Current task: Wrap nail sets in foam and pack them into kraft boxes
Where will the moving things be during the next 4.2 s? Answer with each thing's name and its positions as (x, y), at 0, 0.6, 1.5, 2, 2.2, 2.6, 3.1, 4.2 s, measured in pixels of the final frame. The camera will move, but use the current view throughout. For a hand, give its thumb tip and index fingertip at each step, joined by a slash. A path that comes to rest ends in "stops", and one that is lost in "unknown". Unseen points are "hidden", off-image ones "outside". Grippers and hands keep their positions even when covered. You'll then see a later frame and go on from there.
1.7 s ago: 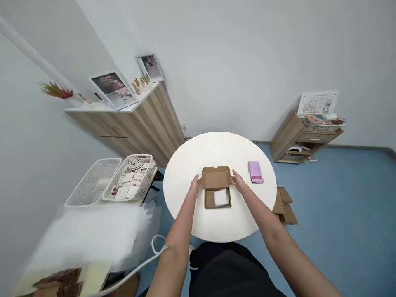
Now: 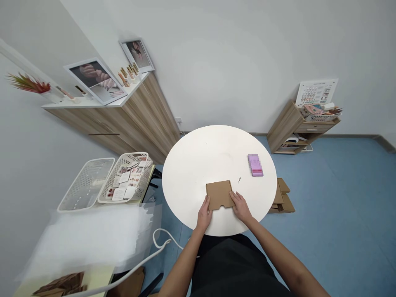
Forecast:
brown kraft box: (220, 195) (218, 190) (217, 190) (217, 187) (217, 188) (216, 189) (248, 201) hidden
left hand: (211, 209)/(210, 195) (205, 190)/(206, 189) (206, 186)/(205, 188) (206, 189)/(205, 182) (207, 192)/(207, 184) (208, 196)/(206, 186) (235, 197)/(230, 193) (290, 202)/(288, 199)
right hand: (236, 207)/(229, 191) (232, 184)/(229, 180) (228, 184)/(227, 182) (228, 186)/(226, 177) (227, 191)/(226, 178) (229, 193)/(224, 183) (265, 210)/(257, 198) unknown

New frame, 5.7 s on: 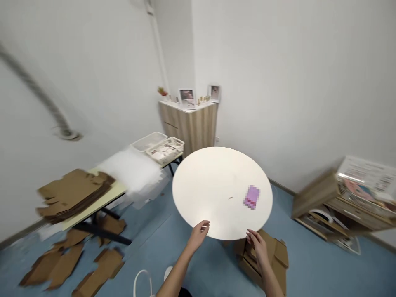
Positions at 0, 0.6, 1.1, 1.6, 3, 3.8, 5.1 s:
clear plastic hinged case: hidden hidden hidden (141, 142) (159, 141) (194, 169) (192, 166)
left hand: (210, 228)/(211, 224) (112, 218)/(117, 215) (127, 177)/(130, 177) (135, 160)/(135, 156) (159, 144)/(166, 143) (193, 166)/(200, 175) (195, 168)/(199, 167)
right hand: (249, 233)/(248, 232) (148, 195)/(151, 197) (145, 160)/(148, 163) (146, 145)/(146, 146) (167, 146)/(167, 149) (189, 173)/(197, 165) (192, 173)/(196, 167)

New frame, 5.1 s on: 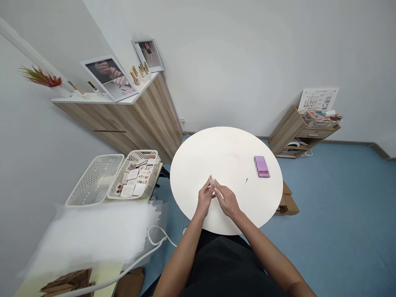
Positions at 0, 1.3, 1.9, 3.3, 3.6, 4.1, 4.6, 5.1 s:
clear plastic hinged case: (212, 185) (206, 194) (204, 192) (204, 192) (204, 192) (210, 191) stops
card of press-on nails: hidden hidden hidden (127, 181) (166, 186) (199, 196) (204, 194) (212, 194)
left hand: (214, 184)/(211, 176) (174, 192)/(178, 191) (136, 193)/(136, 188) (125, 186)/(131, 182) (160, 185)/(166, 184) (198, 198)/(196, 200) (201, 199)/(199, 198) (205, 200)/(206, 196)
right hand: (216, 191)/(213, 180) (215, 183)/(217, 181) (136, 170)/(137, 164) (133, 175)/(132, 177) (167, 184)/(168, 186) (221, 191)/(221, 187) (221, 190)/(220, 187) (217, 194)/(211, 192)

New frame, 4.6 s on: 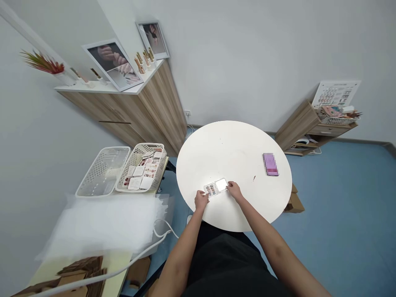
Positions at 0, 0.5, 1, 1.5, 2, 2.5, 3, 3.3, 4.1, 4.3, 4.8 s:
clear plastic hinged case: (217, 186) (218, 190) (219, 190) (219, 189) (224, 171) (225, 162) stops
card of press-on nails: (210, 190) (219, 190) (219, 190) (219, 190) (224, 171) (225, 162) stops
white foam sheet: hidden hidden hidden hidden hidden hidden hidden hidden (127, 217) (134, 215) (182, 208)
left hand: (208, 194)/(205, 194) (211, 196)/(213, 192) (215, 204)/(219, 193) (215, 204)/(218, 192) (221, 199)/(211, 183) (223, 201)/(212, 183) (185, 204)/(187, 201) (149, 241)/(141, 233) (123, 248)/(132, 238) (142, 239)/(150, 228) (198, 186)/(206, 186)
right hand: (228, 186)/(226, 183) (224, 191)/(218, 188) (225, 200)/(219, 192) (222, 199)/(218, 189) (225, 177)/(226, 167) (225, 166)/(228, 159) (189, 187)/(187, 179) (160, 216)/(155, 208) (154, 222)/(143, 220) (166, 212)/(157, 208) (214, 207)/(215, 201)

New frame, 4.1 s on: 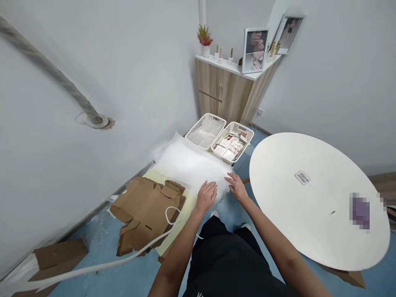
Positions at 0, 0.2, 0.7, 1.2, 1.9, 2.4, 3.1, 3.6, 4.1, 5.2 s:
clear plastic hinged case: (302, 177) (302, 177) (302, 177) (302, 177) (302, 177) (302, 177) (299, 174) (309, 183) (289, 196) (288, 201)
card of press-on nails: (302, 177) (302, 177) (302, 177) (302, 177) (302, 177) (302, 177) (299, 174) (309, 183) (289, 196) hidden
white foam sheet: (197, 168) (203, 170) (244, 188) (270, 188) (269, 182) (263, 180) (268, 189) (268, 189) (268, 189) (271, 194)
left hand: (215, 189)/(220, 186) (234, 192)/(240, 187) (301, 181)/(301, 184) (300, 178)/(294, 170) (277, 176)/(276, 175) (267, 180)/(264, 173) (275, 200)/(279, 188) (286, 210)/(291, 197) (278, 211)/(282, 206) (281, 195)/(281, 196)
right hand: (231, 185)/(224, 178) (249, 184)/(243, 176) (301, 207)/(302, 202) (307, 184)/(299, 185) (299, 168)/(293, 167) (293, 174)/(290, 169) (299, 180)/(306, 173) (308, 188)/(316, 180) (290, 203)/(292, 190) (299, 204)/(299, 207)

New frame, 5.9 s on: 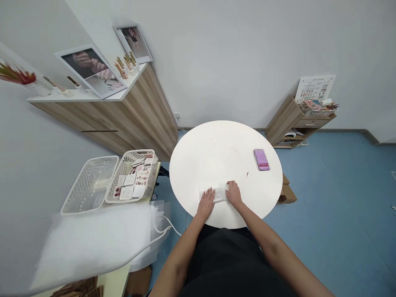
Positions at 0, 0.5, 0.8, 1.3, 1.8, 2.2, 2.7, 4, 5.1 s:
clear plastic hinged case: (219, 195) (216, 198) (216, 198) (217, 196) (218, 197) (219, 203) (218, 193) (219, 198) (217, 188)
white foam sheet: (216, 188) (216, 192) (216, 193) (217, 192) (217, 192) (217, 193) (218, 190) (219, 196) (217, 188)
left hand: (212, 202)/(216, 190) (213, 203)/(215, 194) (213, 198)/(213, 198) (208, 197)/(207, 191) (213, 203)/(217, 191) (217, 210)/(219, 198) (214, 192)/(215, 191) (215, 203)/(218, 198) (215, 201)/(220, 190)
right hand: (227, 190)/(225, 186) (223, 200)/(217, 196) (223, 198)/(221, 196) (227, 195)/(225, 191) (223, 203)/(219, 190) (224, 209)/(219, 196) (226, 194)/(224, 192) (225, 201)/(222, 196) (230, 187)/(234, 186)

